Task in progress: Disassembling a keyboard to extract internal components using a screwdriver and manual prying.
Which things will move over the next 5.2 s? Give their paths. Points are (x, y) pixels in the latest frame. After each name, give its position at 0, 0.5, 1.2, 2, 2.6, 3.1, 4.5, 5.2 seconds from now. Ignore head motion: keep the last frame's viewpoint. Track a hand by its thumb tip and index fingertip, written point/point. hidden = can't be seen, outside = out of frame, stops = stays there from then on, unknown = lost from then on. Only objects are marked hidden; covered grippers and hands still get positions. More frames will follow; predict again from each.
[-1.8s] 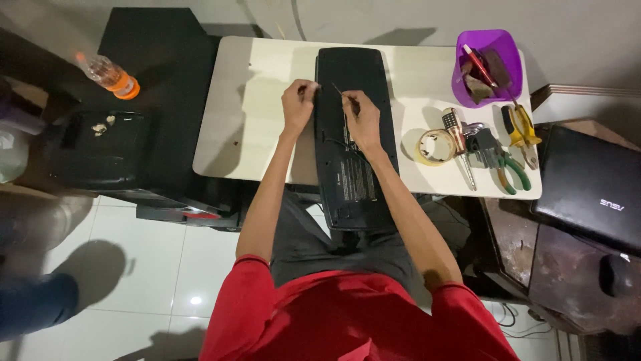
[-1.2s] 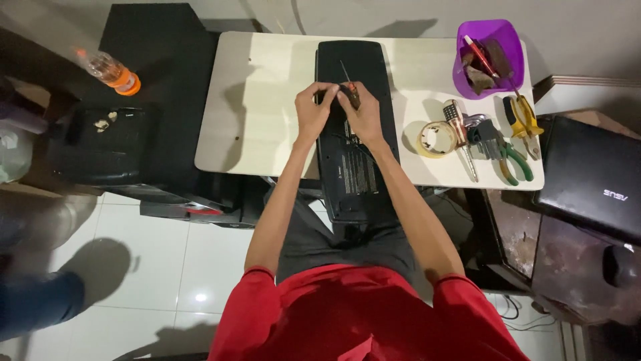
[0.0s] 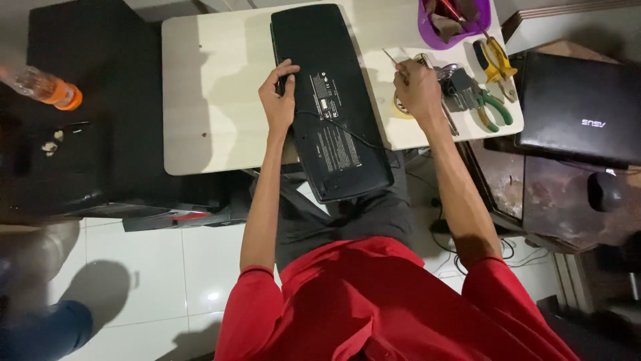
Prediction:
black keyboard: (332, 103) (331, 104) (330, 103) (335, 102) (327, 104) (327, 106) (323, 115) (322, 113)
small thin screwdriver: (400, 68) (381, 66) (409, 78) (395, 91) stops
large copper screwdriver with cream cap: (436, 85) (436, 85) (436, 85) (428, 86) (340, 42) (254, 13) (259, 130) (255, 137)
left hand: (294, 79)/(299, 68) (292, 81)/(299, 71) (291, 81)/(298, 71) (263, 76)/(260, 65) (272, 79)/(271, 64) (273, 71)/(271, 60) (300, 143)/(297, 136) (297, 144)/(297, 138)
right hand: (397, 75)/(402, 70) (384, 70)/(387, 68) (409, 86)/(417, 79) (440, 99)/(445, 100) (376, 70)/(383, 60) (288, 34)/(292, 14) (296, 130)/(301, 112) (290, 136)/(310, 132)

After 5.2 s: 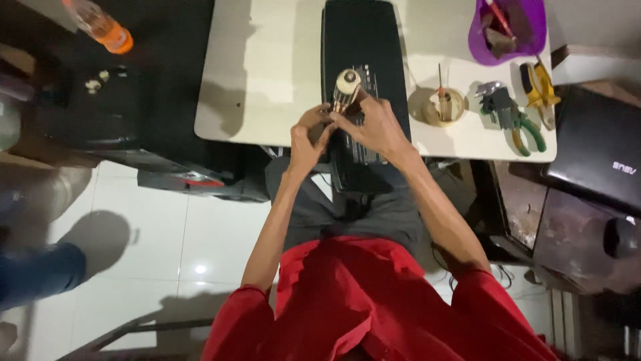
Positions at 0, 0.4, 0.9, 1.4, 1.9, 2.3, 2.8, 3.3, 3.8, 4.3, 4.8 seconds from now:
large copper screwdriver with cream cap: (343, 97) (344, 92) (343, 86) (341, 92) (339, 100) (340, 95) (335, 97) (335, 98) (336, 97) (331, 100) (478, 92)
left hand: (333, 124)/(334, 118) (332, 124)/(333, 107) (329, 124)/(334, 119) (330, 126)/(336, 117) (330, 129)/(332, 115) (334, 128)/(336, 120) (331, 125)/(335, 122) (332, 124)/(334, 119) (333, 125)/(334, 122) (331, 124)/(335, 115) (342, 105)/(332, 77)
right hand: (332, 112)/(352, 113) (329, 109)/(344, 100) (334, 107)/(348, 107) (331, 111)/(344, 106) (330, 116)/(337, 104) (335, 113)/(349, 116) (326, 115)/(342, 107) (327, 120)/(340, 107) (329, 118)/(344, 116) (329, 115)/(334, 91) (471, 108)/(480, 97)

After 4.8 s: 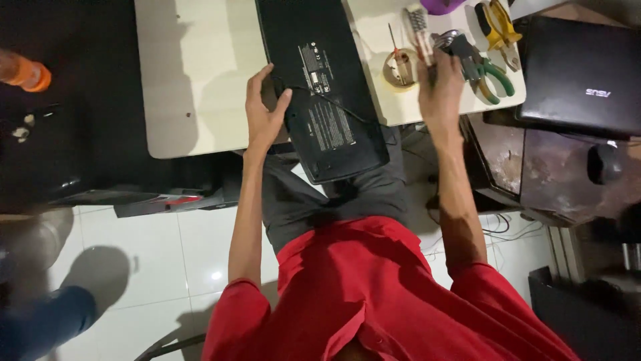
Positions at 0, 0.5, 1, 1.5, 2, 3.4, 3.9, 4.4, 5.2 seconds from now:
black keyboard: (320, 80) (316, 81) (316, 81) (318, 85) (316, 85) (346, 197) (345, 191) (349, 205) (348, 201)
large copper screwdriver with cream cap: (424, 45) (375, 14) outside outside (393, 127) (429, 142) (389, 154) (317, 192) (291, 225)
left hand: (289, 92)/(271, 66) (262, 65)/(257, 50) (249, 41)/(251, 30) (255, 30)/(242, 6) outside (266, 212)/(265, 211) (266, 206)/(261, 199) (293, 223)/(300, 216) (298, 226)/(297, 219)
right hand: (421, 64)/(426, 50) (375, 40)/(370, 23) outside outside (375, 140)/(394, 147) (413, 161)/(430, 159) (384, 168)/(386, 169) (307, 203)/(309, 207) (282, 238)/(296, 238)

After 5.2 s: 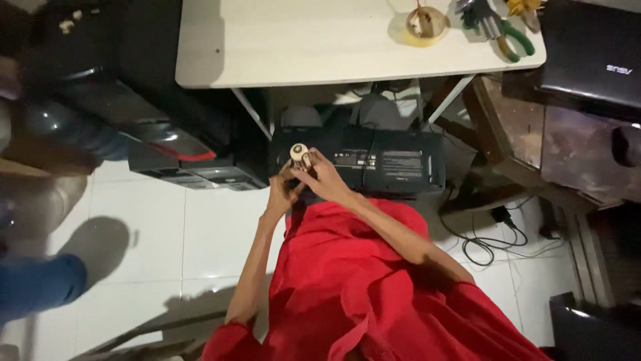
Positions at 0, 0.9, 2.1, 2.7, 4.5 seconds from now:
left hand: (307, 181)/(306, 175) (306, 185)/(306, 183) (309, 185)/(309, 183) (313, 177)/(310, 175) (334, 174)/(335, 170)
right hand: (291, 172)/(305, 176) (297, 184)/(307, 161) (297, 183)/(307, 174) (304, 171)/(315, 167) (413, 102)/(418, 108)

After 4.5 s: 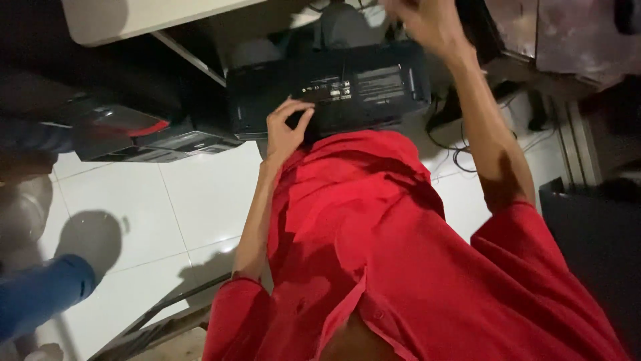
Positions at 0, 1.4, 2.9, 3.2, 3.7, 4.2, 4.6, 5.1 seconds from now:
black keyboard: (329, 90) (329, 108) stops
small thin screwdriver: hidden (372, 114) (361, 116) (359, 117) (364, 117) (363, 117) (359, 120) (363, 116)
left hand: (312, 112)/(313, 107) (364, 129)/(367, 126) (364, 132)/(362, 128) stops
right hand: (386, 0)/(393, 8) (364, 128)/(376, 119) (361, 128)/(357, 109) (358, 130)/(356, 115) (359, 126)/(365, 118) (358, 127)/(368, 118) (359, 130)/(359, 119) (351, 124)/(358, 104)

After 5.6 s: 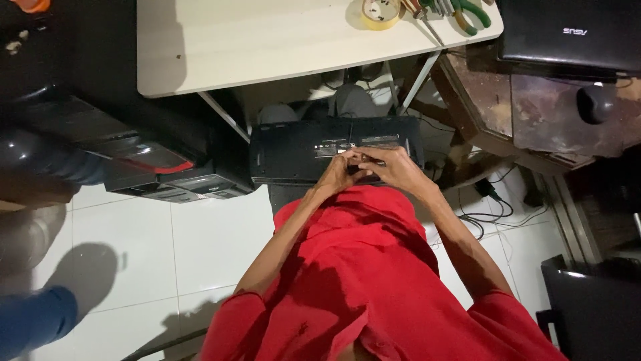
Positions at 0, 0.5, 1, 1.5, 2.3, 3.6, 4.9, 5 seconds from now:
right hand: (360, 168)/(355, 152) (365, 163)/(362, 151) (365, 165)/(364, 154) (363, 162)/(374, 151) (361, 164)/(368, 156) (367, 148)/(363, 169) (362, 141)/(359, 160) (369, 137)/(361, 155)

